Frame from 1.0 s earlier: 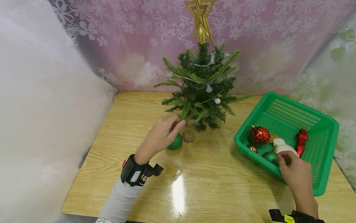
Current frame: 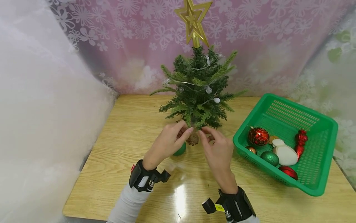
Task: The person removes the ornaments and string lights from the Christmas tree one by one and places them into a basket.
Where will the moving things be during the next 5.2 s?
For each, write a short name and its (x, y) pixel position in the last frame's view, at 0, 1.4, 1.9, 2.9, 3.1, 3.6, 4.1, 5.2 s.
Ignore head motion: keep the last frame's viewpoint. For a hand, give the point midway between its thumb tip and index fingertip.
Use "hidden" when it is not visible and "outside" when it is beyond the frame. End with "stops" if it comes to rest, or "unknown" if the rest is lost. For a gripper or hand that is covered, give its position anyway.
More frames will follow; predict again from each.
pine cone ornament: (193, 139) (195, 136) (199, 141) (199, 128) (199, 130) (197, 145) (195, 160) (252, 157)
right hand: (202, 131) (200, 124) (205, 128) (212, 119) (214, 124) (192, 118) (201, 136) (266, 137)

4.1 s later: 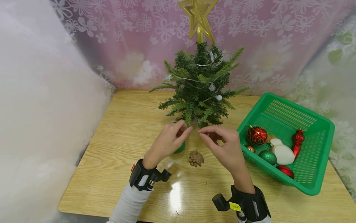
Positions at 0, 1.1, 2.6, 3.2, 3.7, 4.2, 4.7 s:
pine cone ornament: (196, 159) (253, 156) (261, 155) (258, 153) stops
left hand: (191, 132) (193, 133) (188, 128) (153, 90) (155, 96) (156, 102) (158, 107)
right hand: (203, 134) (266, 137) (275, 148) (274, 150) (265, 149) (259, 151) (257, 152)

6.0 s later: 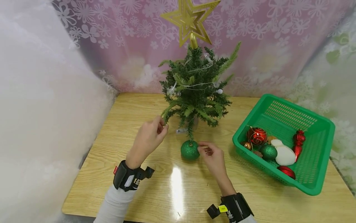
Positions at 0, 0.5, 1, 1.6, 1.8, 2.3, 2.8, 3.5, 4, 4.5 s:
large green glitter ball ornament: (190, 151) (191, 150) (195, 144) (199, 137) (195, 143) (203, 146) (225, 147) (252, 142) stops
left hand: (169, 126) (169, 129) (169, 129) (168, 129) (168, 129) (169, 130) (172, 132) stops
right hand: (201, 145) (197, 141) (202, 133) (205, 126) (202, 131) (210, 137) (236, 134) (274, 132) (265, 138) (259, 142)

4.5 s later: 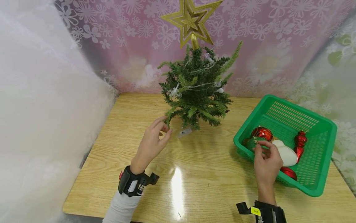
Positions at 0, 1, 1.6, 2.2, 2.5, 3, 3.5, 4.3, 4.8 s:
gold star tree topper: (191, 20) (191, 20) (191, 20) (190, 22) (189, 22) (203, 4) (273, 16) (299, 84) (298, 98)
left hand: (174, 131) (170, 122) (172, 125) (171, 125) (171, 124) (170, 126) (170, 127) (172, 129) (172, 129)
right hand: (260, 143) (258, 144) (252, 78) (209, 11) (208, 4) outside outside (324, 78) (321, 95)

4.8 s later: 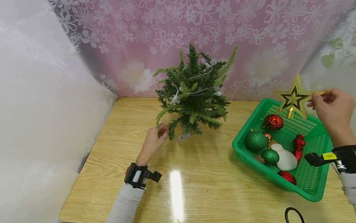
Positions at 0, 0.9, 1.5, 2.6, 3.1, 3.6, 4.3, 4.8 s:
gold star tree topper: (294, 98) (292, 120) (287, 131) (282, 142) (279, 146) (273, 151) stops
left hand: (171, 132) (171, 133) (172, 134) (172, 134) (172, 134) (172, 130) (161, 124) (158, 111)
right hand: (316, 96) (312, 116) (306, 130) (297, 139) unknown

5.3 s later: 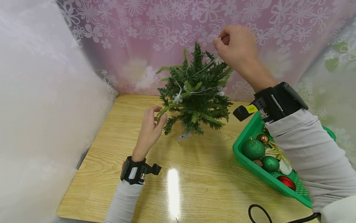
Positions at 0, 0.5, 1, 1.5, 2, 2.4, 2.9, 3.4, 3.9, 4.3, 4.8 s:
left hand: (167, 111) (172, 118) (185, 132) (203, 145) (207, 143) (215, 142) (222, 138) (224, 136) (222, 133) (182, 101) (163, 69)
right hand: (218, 42) (219, 49) (220, 55) (219, 53) (222, 48) (214, 54) (210, 53) (216, 50) (210, 51) (207, 50) (204, 52)

